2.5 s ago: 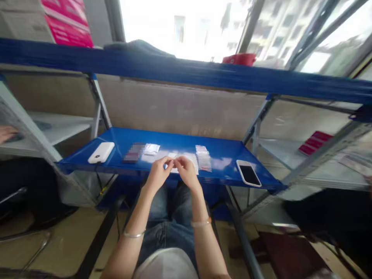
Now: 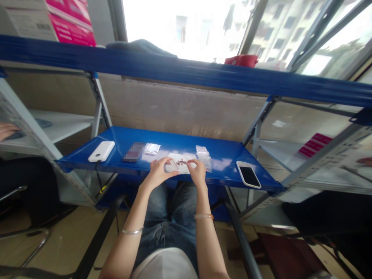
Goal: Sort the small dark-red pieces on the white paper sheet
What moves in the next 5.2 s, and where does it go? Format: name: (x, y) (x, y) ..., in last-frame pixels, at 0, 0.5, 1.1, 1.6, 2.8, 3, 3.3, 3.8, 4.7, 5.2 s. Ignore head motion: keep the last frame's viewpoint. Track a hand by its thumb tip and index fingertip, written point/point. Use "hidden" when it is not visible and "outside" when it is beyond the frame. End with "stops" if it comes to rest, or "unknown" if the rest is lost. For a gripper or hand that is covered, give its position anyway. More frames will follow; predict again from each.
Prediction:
left hand: (179, 173)/(174, 161) (178, 168)/(173, 159) (176, 169)/(173, 158) (175, 168)/(172, 157) (175, 165)/(171, 156) (174, 164)/(169, 156) (175, 167)/(171, 156) (178, 171)/(175, 160) (175, 167)/(172, 157) (175, 169)/(172, 158)
right hand: (187, 162)/(187, 162) (190, 163)/(192, 163) (188, 164)/(190, 162) (187, 164)/(188, 165) (178, 166)/(177, 163) (179, 166)/(179, 165) (179, 166)/(179, 166) (177, 158)/(179, 160) (182, 166)/(183, 166) (180, 166)/(181, 164)

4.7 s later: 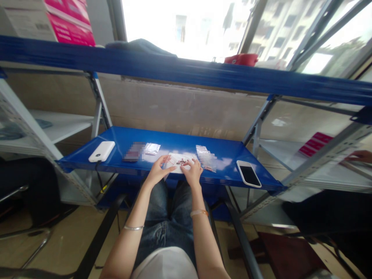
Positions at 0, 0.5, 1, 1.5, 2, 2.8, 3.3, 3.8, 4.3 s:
right hand: (183, 166)/(183, 165) (180, 165)/(181, 163) (182, 164)/(182, 164) (177, 159)/(176, 159) (183, 165)/(182, 164) (183, 165)/(184, 166) (175, 159)/(175, 160) (178, 167)/(177, 165) (182, 167)/(182, 167)

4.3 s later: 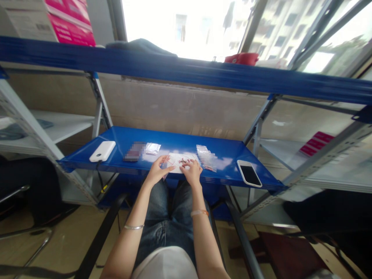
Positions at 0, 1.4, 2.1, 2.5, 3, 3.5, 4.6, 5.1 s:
small clear zip bag: (168, 166) (173, 166) (174, 164) (174, 165) (174, 164) (175, 165) stops
left hand: (175, 167)/(170, 157) (173, 162)/(169, 158) (169, 158)/(168, 159) (172, 160)/(171, 160) (171, 159)/(170, 159) (172, 159)/(171, 159) (174, 159)/(175, 159) (176, 160)/(178, 159)
right hand: (182, 167)/(182, 166) (179, 162)/(177, 161) (182, 160)/(181, 156) (180, 161)/(180, 157) (181, 159)/(180, 161) (182, 159)/(182, 161) (177, 160)/(176, 161) (178, 160)/(177, 161)

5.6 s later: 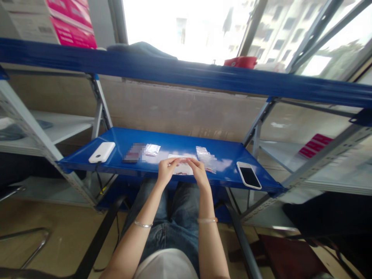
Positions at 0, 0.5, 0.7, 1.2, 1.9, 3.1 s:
small clear zip bag: (183, 166) (211, 162) stops
red cartoon case: (241, 63) (241, 63) (241, 63) (241, 63) (241, 63) (193, 193)
left hand: (181, 158)/(182, 159) (211, 169)/(211, 155) (207, 170)/(208, 158) (181, 167)/(182, 160) (170, 165)/(168, 159) (194, 191)/(193, 185)
right hand: (187, 159)/(182, 161) (217, 156)/(214, 157) (214, 157)/(213, 156) (215, 155)/(219, 154) (267, 46)/(278, 41) (193, 202)/(194, 180)

